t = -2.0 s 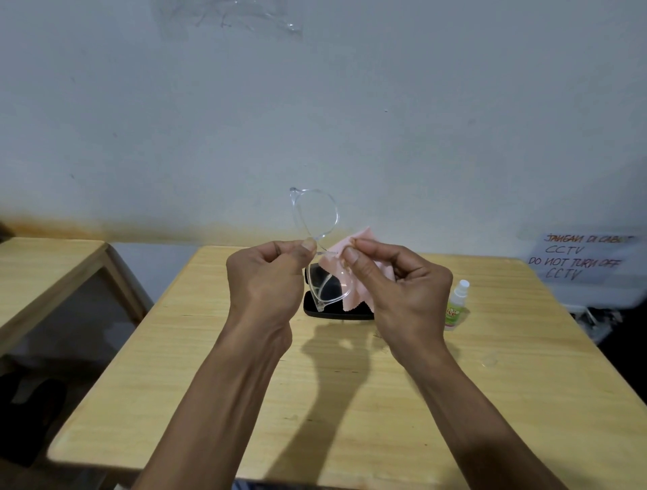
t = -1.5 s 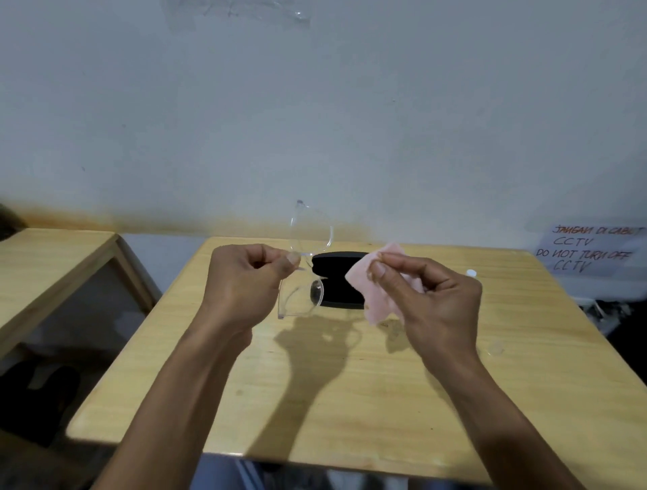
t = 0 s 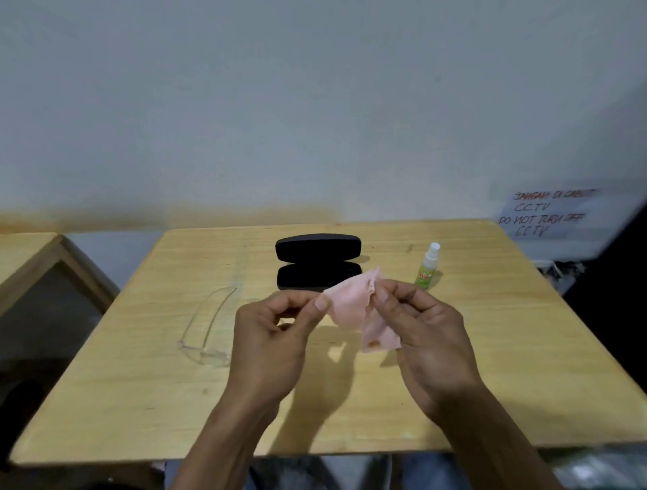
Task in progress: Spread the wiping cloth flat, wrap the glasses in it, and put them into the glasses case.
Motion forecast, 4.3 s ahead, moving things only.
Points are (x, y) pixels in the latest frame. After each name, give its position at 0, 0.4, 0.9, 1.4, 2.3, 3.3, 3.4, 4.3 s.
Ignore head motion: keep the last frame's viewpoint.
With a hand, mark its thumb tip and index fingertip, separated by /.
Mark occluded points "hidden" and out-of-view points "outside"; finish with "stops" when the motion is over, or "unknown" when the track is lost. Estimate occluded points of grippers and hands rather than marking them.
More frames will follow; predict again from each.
pink wiping cloth: (361, 308) (356, 303) (358, 298) (337, 301) (356, 351) (370, 294) (368, 291) (374, 359)
left hand: (326, 300)/(331, 305) (314, 285)/(318, 295) (356, 303)/(348, 299) (326, 287)/(328, 301) (371, 294)/(364, 286) (320, 258)/(324, 272) (320, 253)/(328, 260) (328, 410)/(339, 400)
right hand: (380, 297)/(370, 289) (402, 277)/(391, 278) (360, 283)/(363, 273) (334, 330)/(349, 295) (354, 275)/(372, 268) (419, 269)/(422, 274) (420, 260)/(421, 264) (435, 407)/(432, 403)

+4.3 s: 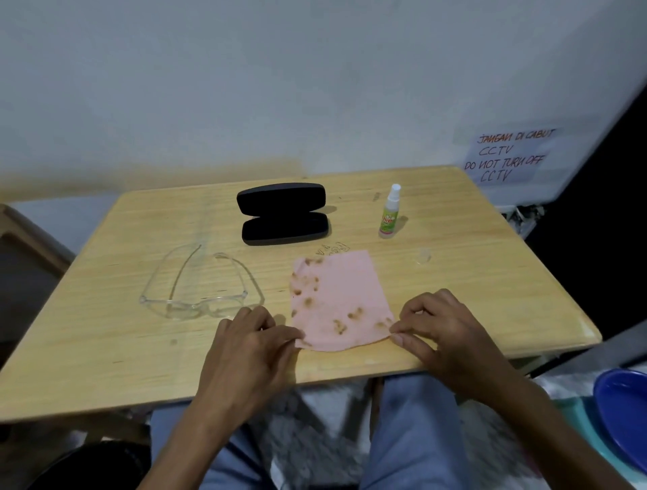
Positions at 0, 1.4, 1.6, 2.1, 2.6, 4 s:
clear-framed glasses: (195, 297) (188, 296) (248, 287) (338, 289) (336, 290) (338, 299)
left hand: (294, 346)/(305, 338) (157, 268)/(157, 280) (211, 263)/(212, 272) (286, 287)/(288, 292) (290, 289)/(292, 295) (298, 255)/(295, 255)
right hand: (395, 335)/(393, 333) (238, 261)/(247, 275) (298, 254)/(294, 254) (386, 275)/(385, 276) (381, 282)/(379, 280) (362, 248)/(360, 243)

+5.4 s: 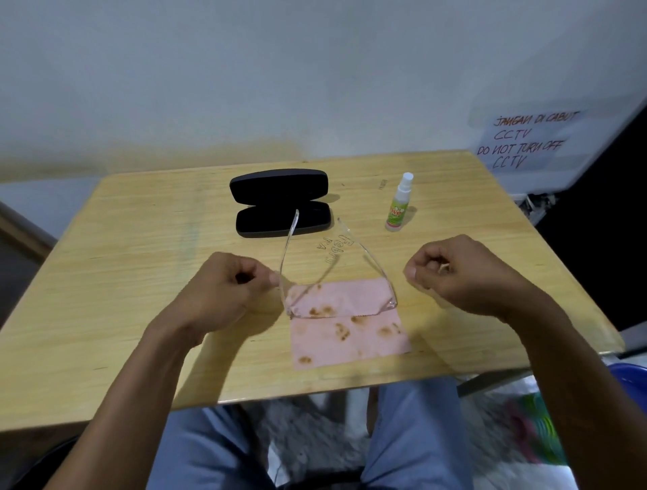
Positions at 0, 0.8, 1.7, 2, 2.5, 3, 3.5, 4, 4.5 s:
pink wiping cloth: (347, 321) (345, 318) (341, 301) (341, 303) (341, 303) (341, 303) (348, 301) (342, 301) (343, 302)
left hand: (276, 276)/(277, 293) (297, 342)/(298, 342) (282, 292)/(277, 295) (285, 289)/(278, 278) (284, 288)/(287, 288) (312, 300)/(307, 300) (318, 306)/(316, 301) (305, 317)/(299, 275) (302, 314)/(303, 302)
right hand: (409, 269)/(410, 279) (396, 331)/(403, 334) (388, 288)/(398, 290) (390, 285)/(389, 270) (363, 301)/(363, 303) (399, 297)/(407, 279) (383, 302)/(376, 289) (385, 311)/(384, 268) (386, 307)/(387, 300)

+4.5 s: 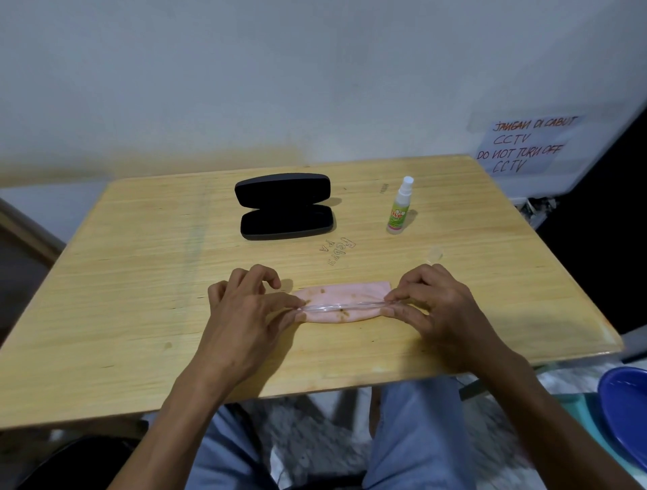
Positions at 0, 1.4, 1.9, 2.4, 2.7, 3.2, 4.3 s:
clear-framed glasses: (345, 305) (282, 220) (284, 221) (285, 219) (285, 219) (285, 219) hidden
pink wiping cloth: (345, 302) (282, 218) (284, 220) (285, 219) (285, 219) (285, 219) hidden
left hand: (305, 314)/(306, 303) (253, 225)/(253, 219) (252, 219)/(252, 217) (246, 215)/(244, 201) (230, 179)/(226, 177) (237, 178)/(239, 190) (246, 217)/(244, 208)
right hand: (387, 307)/(388, 300) (315, 221)/(317, 217) (320, 214)/(320, 218) (327, 205)/(332, 204) (328, 167)/(335, 162) (323, 171)/(323, 176) (324, 211)/(323, 204)

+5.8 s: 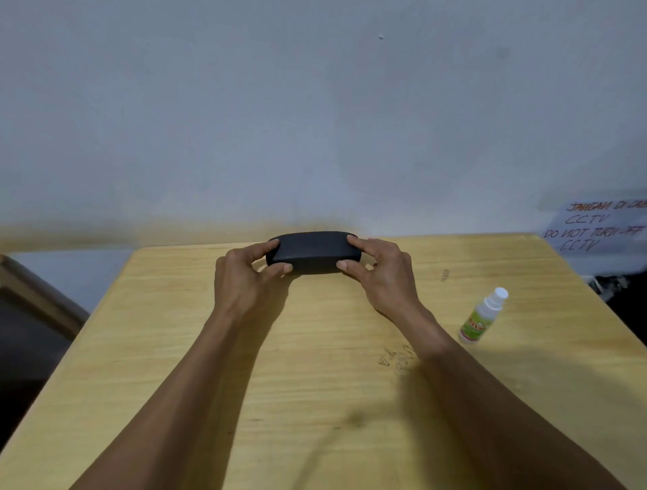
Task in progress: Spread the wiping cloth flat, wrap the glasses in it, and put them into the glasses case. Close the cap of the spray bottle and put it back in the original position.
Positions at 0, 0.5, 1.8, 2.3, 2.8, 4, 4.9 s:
small spray bottle with green label: (483, 315) (483, 315) (484, 313) (484, 321) (481, 330) (477, 320) (408, 238)
clear spray bottle cap: hidden hidden (534, 385) (558, 316) (505, 321) (499, 300) (415, 220)
left hand: (289, 263)/(273, 240) (293, 257)/(279, 234) (505, 333)/(476, 301) (494, 336)/(484, 318) (489, 335)/(482, 317) (449, 333)/(419, 300) (373, 313)/(345, 284)
right hand: (340, 263)/(352, 235) (340, 255)/(352, 228) (518, 388)/(525, 370) (540, 314)/(543, 305) (499, 316)/(498, 305) (482, 307)/(490, 292) (412, 218)/(416, 209)

